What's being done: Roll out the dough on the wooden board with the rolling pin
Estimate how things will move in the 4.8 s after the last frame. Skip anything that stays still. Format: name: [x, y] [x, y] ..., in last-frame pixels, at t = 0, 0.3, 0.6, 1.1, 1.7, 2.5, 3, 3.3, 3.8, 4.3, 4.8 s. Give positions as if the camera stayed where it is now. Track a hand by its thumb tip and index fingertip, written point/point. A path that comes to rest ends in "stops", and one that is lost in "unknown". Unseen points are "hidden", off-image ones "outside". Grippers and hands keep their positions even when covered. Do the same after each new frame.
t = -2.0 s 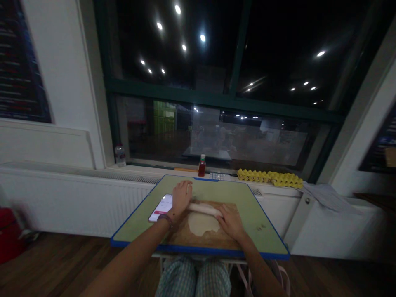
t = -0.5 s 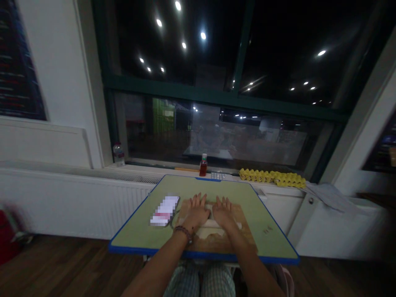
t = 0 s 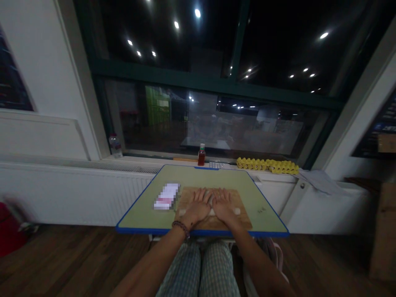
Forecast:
left hand: [208, 205]/[212, 194] [207, 201]/[209, 191] [207, 202]/[210, 192] [208, 200]/[208, 190] [206, 191]/[203, 190] [205, 191]/[204, 192] stops
right hand: [215, 200]/[214, 191] [214, 196]/[215, 188] [214, 197]/[214, 188] [213, 197]/[213, 192] [217, 185]/[217, 187] stops

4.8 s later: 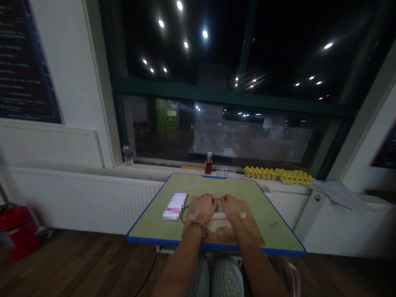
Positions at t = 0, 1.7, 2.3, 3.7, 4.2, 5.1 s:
wooden rolling pin: [218, 215] [220, 220] [221, 222] [220, 221] [221, 223] [222, 225]
left hand: [213, 200]/[212, 202] [218, 209]/[211, 203] [220, 213]/[214, 208] [218, 209]/[212, 203] [219, 212]/[214, 208] [221, 216]/[217, 215]
right hand: [224, 198]/[224, 201] [224, 207]/[226, 206] [226, 210]/[228, 206] [225, 206]/[225, 207] [226, 209]/[227, 209] [230, 214]/[229, 210]

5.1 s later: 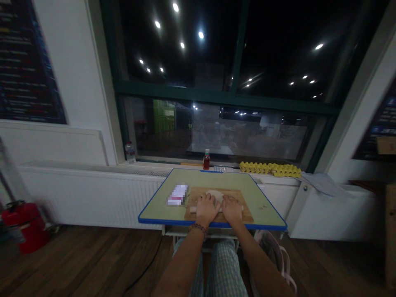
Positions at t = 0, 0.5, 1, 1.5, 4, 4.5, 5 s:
left hand: [217, 202]/[214, 201] [217, 201]/[213, 200] [217, 200]/[213, 199] [217, 198]/[213, 196] [214, 201]/[214, 195] [214, 200]/[216, 195] [213, 199]/[214, 192]

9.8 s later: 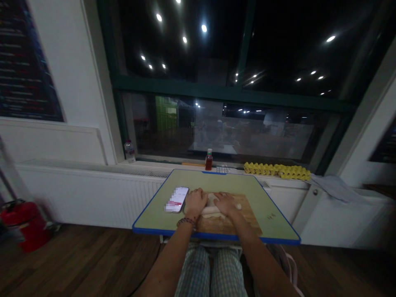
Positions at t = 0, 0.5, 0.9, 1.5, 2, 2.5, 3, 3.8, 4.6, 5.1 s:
left hand: [204, 194]/[202, 195] [205, 195]/[202, 192] [204, 203]/[202, 193] [208, 207]/[207, 197] [206, 196]/[202, 189] [206, 194]/[202, 191] [206, 195]/[204, 196] [206, 197]/[205, 197] [208, 193]/[206, 193] [213, 190]/[210, 190]
right hand: [215, 200]/[214, 195] [215, 199]/[215, 194] [218, 202]/[216, 194] [220, 206]/[219, 198] [216, 199]/[219, 190] [215, 197]/[220, 190] [216, 197]/[220, 191] [217, 197]/[220, 192] [218, 195]/[220, 191] [218, 191]/[221, 190]

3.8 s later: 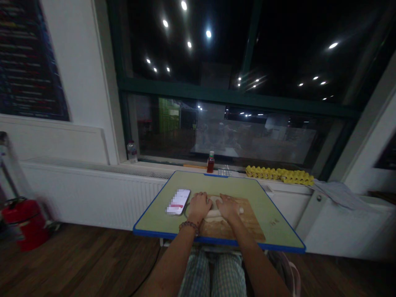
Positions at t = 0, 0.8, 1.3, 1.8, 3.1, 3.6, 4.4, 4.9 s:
wooden rolling pin: [215, 213] [216, 212] [215, 209] [215, 209] [216, 223] [217, 215] stops
left hand: [208, 199]/[206, 199] [210, 195]/[208, 195] [215, 193]/[212, 193] [213, 194]/[209, 190] [207, 233]/[206, 214] [212, 221]/[211, 208] [212, 231]/[212, 213] [212, 227]/[211, 210]
right hand: [219, 200]/[221, 195] [220, 198]/[222, 194] [220, 193]/[223, 193] [218, 194]/[219, 193] [224, 235]/[228, 217] [223, 216]/[221, 205] [224, 231]/[223, 217] [224, 226]/[222, 214]

